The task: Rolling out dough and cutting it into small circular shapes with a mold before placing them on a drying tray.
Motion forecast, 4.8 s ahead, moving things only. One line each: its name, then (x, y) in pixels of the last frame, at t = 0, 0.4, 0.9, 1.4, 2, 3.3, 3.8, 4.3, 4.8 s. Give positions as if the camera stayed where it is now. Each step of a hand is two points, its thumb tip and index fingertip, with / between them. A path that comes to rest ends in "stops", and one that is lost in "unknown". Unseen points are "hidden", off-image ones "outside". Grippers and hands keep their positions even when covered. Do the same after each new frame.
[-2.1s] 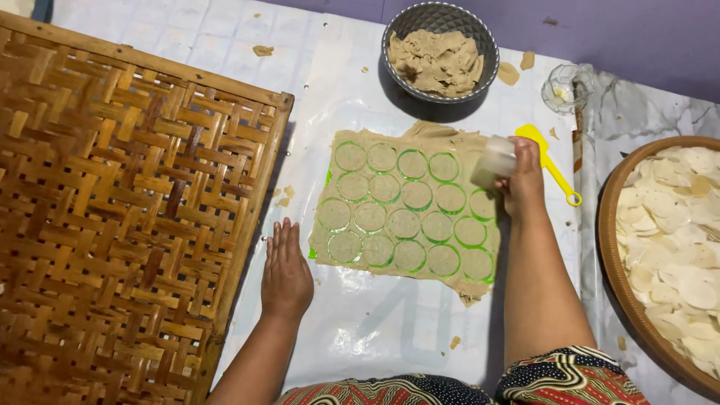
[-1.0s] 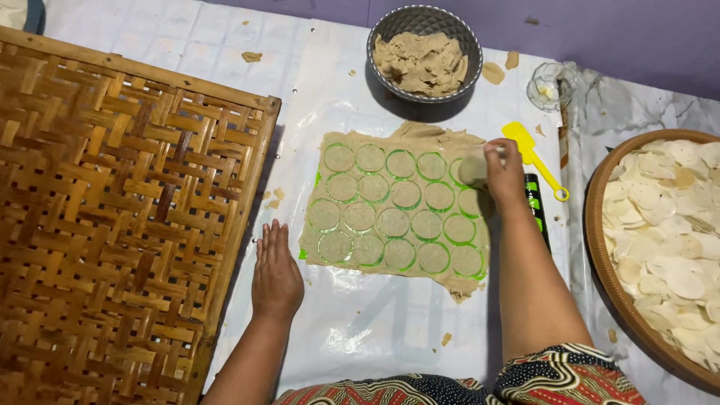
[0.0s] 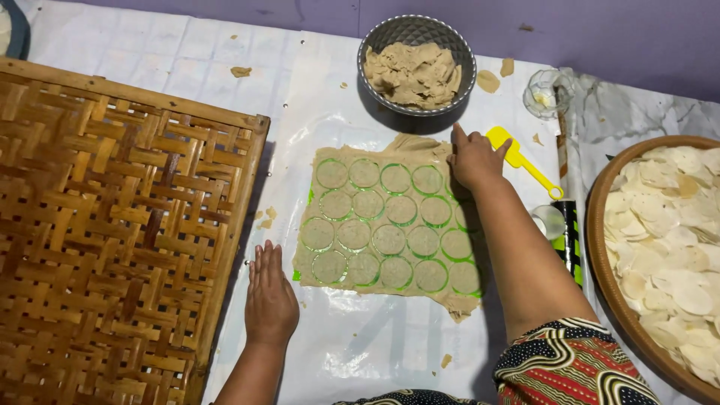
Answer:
wad of dough trimmings: (428, 147) (416, 135) (368, 118) (344, 129) (309, 131) (354, 329) (368, 332) stops
left hand: (281, 278)/(276, 249) (285, 278)/(278, 248) (285, 278)/(277, 248) (288, 278)/(279, 248) (285, 277)/(278, 247) (319, 209)/(318, 208) (311, 258)/(296, 228) (303, 243)/(301, 244) (322, 312)/(322, 303)
right hand: (451, 156)/(458, 125) (434, 133)/(430, 122) (369, 133)/(368, 107) (338, 136)/(345, 117) (313, 137)/(315, 122) (363, 342)/(355, 313) (373, 345)/(373, 319) (373, 351)/(372, 324) (371, 350)/(372, 312)

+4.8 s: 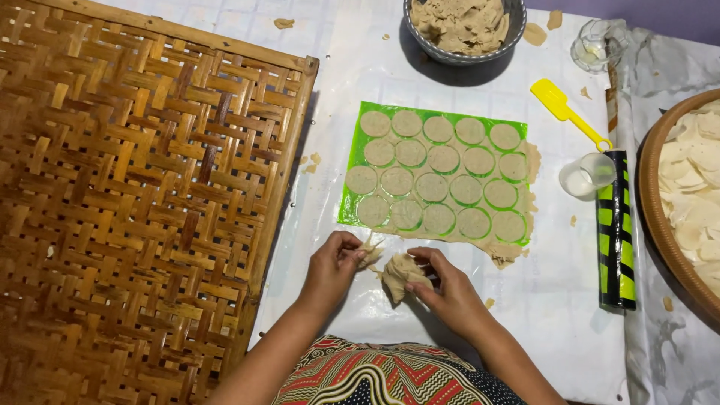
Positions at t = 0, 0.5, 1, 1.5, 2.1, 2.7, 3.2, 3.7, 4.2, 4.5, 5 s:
wad of dough trimmings: (403, 276) (433, 283) (408, 250) (457, 276) (471, 263) (475, 248) (474, 246) (516, 251) (576, 250) (543, 226) (555, 167)
left hand: (360, 255)/(360, 247) (372, 261)/(378, 253) (356, 243)/(366, 228) (358, 244)/(365, 228) (360, 246)/(367, 230) stops
right hand: (410, 289)/(410, 254) (442, 298)/(437, 265) (405, 261)/(403, 231) (466, 285)/(459, 256) (466, 275)/(476, 250) (465, 255)/(480, 242) (444, 243)/(470, 231) (521, 252)/(525, 240) (577, 251)/(584, 230) (538, 236)/(542, 218) (559, 177)/(568, 155)

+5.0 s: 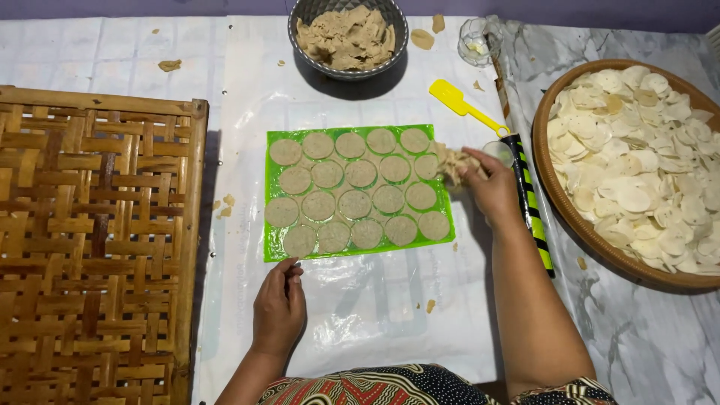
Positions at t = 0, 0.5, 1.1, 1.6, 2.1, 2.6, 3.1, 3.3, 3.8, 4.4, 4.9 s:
wad of dough trimmings: (454, 164) (452, 133) (455, 110) stops
right hand: (461, 172)/(464, 151) (461, 136)/(460, 119) (406, 142)/(406, 140) (403, 146)/(406, 147) (423, 185)/(420, 173) (410, 201)/(414, 205) (421, 213)/(418, 204) (403, 213)/(405, 209) (414, 212)/(417, 213) (450, 186)/(450, 179) (466, 108)/(456, 105)

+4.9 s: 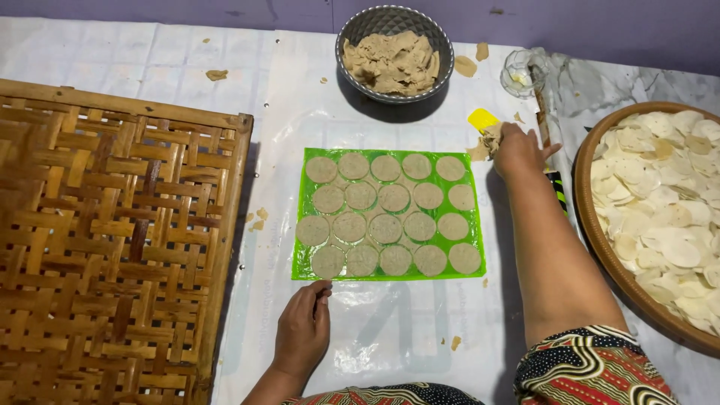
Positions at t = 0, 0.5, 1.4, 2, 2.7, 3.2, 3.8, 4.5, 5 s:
right hand: (510, 144)/(498, 139) (415, 182)/(425, 184) (418, 206)/(421, 201) (417, 239)/(418, 238) (402, 240)/(405, 235) (451, 241)/(450, 238) (378, 254)/(380, 247) (363, 235)/(367, 223) (392, 195)/(394, 192)

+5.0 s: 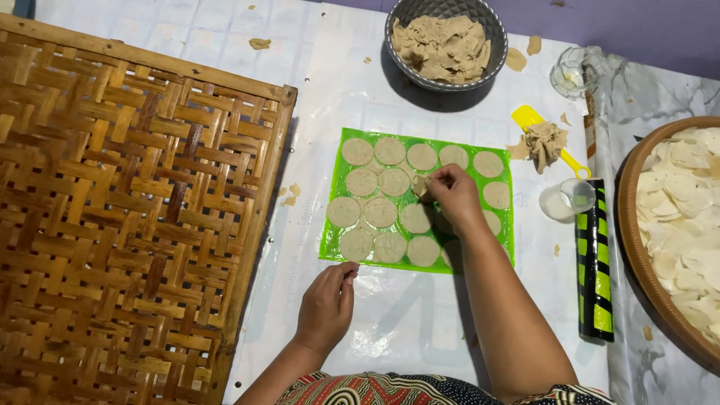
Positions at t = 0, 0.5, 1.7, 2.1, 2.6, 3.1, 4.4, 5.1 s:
right hand: (430, 184)/(432, 180) (418, 174)/(419, 172) (536, 130)/(533, 136) (396, 167)/(398, 166) (373, 171)/(381, 169) (384, 195)/(393, 197) (391, 223)/(393, 221) (547, 129)/(553, 116)

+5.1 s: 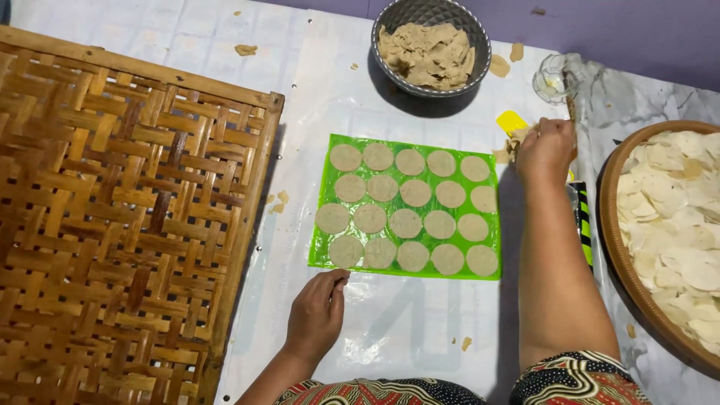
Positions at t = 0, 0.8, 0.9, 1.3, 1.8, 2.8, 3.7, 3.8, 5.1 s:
yellow plastic spatula: (516, 127) (542, 124) (544, 119) (598, 130) (600, 316) (646, 334) (555, 336) (539, 329) (547, 306)
round dough disc: (481, 260) (481, 260) (481, 260) (481, 260) (481, 260) (493, 266) (278, 151) (269, 138) (255, 116)
left hand: (341, 288)/(345, 275) (339, 288)/(346, 276) (339, 287)/(345, 275) (337, 285)/(341, 272) (338, 282)/(342, 269) (500, 281)/(489, 269) (275, 149)/(277, 145) (262, 136)/(264, 135) (231, 128)/(229, 114)
right hand: (535, 135)/(540, 123) (564, 157)/(566, 147) (566, 152)/(572, 139) (573, 160)/(570, 141) (551, 316)/(549, 300) (549, 314)/(537, 298) (514, 322)/(513, 303) (507, 323)/(508, 304) (528, 315)/(528, 297)

